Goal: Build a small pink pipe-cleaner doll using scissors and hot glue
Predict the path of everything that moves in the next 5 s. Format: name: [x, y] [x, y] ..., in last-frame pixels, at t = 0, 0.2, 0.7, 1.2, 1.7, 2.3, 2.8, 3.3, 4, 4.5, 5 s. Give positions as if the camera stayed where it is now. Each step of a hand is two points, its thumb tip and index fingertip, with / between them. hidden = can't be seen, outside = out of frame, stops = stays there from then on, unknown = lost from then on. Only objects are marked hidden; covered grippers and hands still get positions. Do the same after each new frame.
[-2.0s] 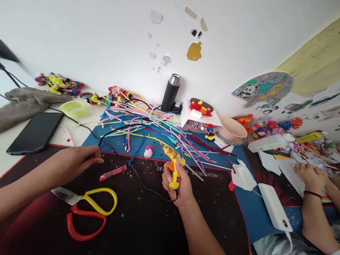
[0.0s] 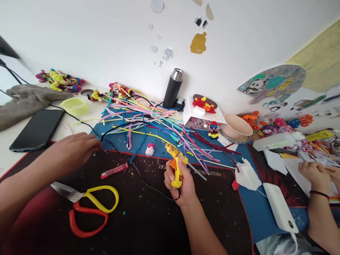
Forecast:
yellow hot glue gun: [176, 159] [176, 159] [178, 160] [184, 152] [184, 153] [184, 154] [183, 154] [184, 154] [183, 154] [182, 155] [179, 155]
left hand: [100, 149]/[100, 153] [98, 145]/[101, 142] [144, 153]/[146, 144] [151, 139]/[152, 138] [155, 137]/[154, 140] [156, 139]/[153, 141] [155, 138]/[153, 140] [155, 137]/[153, 139] [158, 132]/[153, 134] [153, 130]/[146, 133] [139, 139]/[135, 145]
right hand: [178, 158]/[167, 165] [178, 159]/[167, 165] [179, 158]/[166, 163] [185, 149]/[171, 154] [183, 150]/[170, 158] [183, 150]/[171, 159] [182, 150]/[170, 158] [182, 150]/[170, 159] [182, 150]/[170, 158] [181, 151]/[170, 159] [176, 153]/[166, 161]

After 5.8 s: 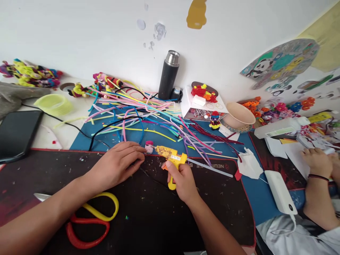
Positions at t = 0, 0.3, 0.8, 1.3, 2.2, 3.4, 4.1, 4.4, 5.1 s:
left hand: [142, 159]/[145, 161] [143, 161]/[145, 162] [144, 164]/[146, 164] stops

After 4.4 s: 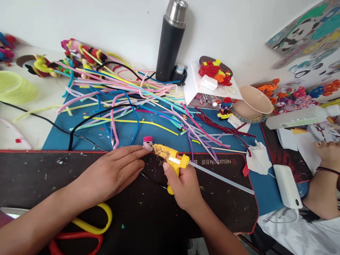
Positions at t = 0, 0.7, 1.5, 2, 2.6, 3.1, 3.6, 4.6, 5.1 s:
yellow hot glue gun: [172, 160] [173, 160] [172, 160] [175, 161] [182, 159] [187, 153] [186, 151] [181, 148] [181, 148]
left hand: [140, 168]/[144, 165] [140, 167]/[145, 166] [140, 168]/[144, 166] [138, 167]/[143, 166] [136, 164]/[139, 168] [134, 161]/[135, 161] [133, 161]/[130, 163] [142, 166]/[137, 167] [148, 167]/[142, 169]
right hand: [164, 163]/[170, 180] [164, 163]/[170, 179] [164, 163]/[169, 180] [166, 164]/[165, 173] [175, 161]/[175, 184] [186, 147]/[173, 156] [184, 147]/[174, 164] [148, 166]/[147, 166] [145, 164]/[143, 163]

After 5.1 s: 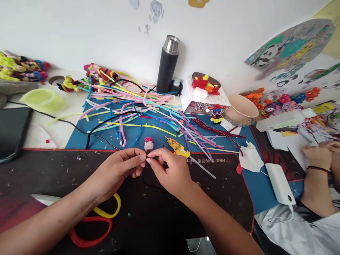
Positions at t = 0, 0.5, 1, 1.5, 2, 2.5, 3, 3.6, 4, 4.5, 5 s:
small pink pipe-cleaner doll head: [149, 144] [149, 144] [149, 144] [149, 144] [149, 143] [150, 151] stops
left hand: [151, 156]/[146, 161] [152, 156]/[147, 162] [152, 157]/[148, 163] [143, 149]/[144, 138] [148, 148]/[148, 139] [146, 155]/[150, 144] [148, 155]/[152, 145] stops
right hand: [149, 158]/[147, 158] [149, 158]/[147, 160] [151, 158]/[149, 160] [155, 157]/[153, 160] [159, 153]/[157, 156] [157, 151]/[155, 154] [156, 152]/[155, 155] stops

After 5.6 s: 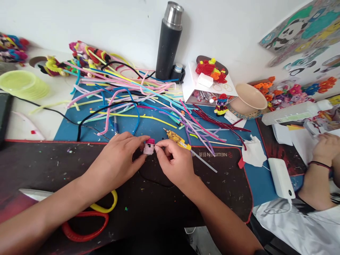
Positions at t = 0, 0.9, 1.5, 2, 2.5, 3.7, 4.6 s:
small pink pipe-cleaner doll head: [149, 147] [149, 147] [149, 147] [149, 145] [147, 141] [142, 140] [139, 138]
left hand: [144, 151]/[150, 139] [145, 151]/[151, 139] [145, 151]/[150, 139] [145, 150]/[150, 138] [144, 147]/[148, 133] [143, 146]/[143, 132] [139, 145]/[141, 131]
right hand: [157, 146]/[155, 149] [153, 150]/[146, 150] [155, 150]/[149, 150] [158, 150]/[151, 150] [157, 155]/[151, 155] [148, 165]/[142, 166] [143, 170]/[137, 172]

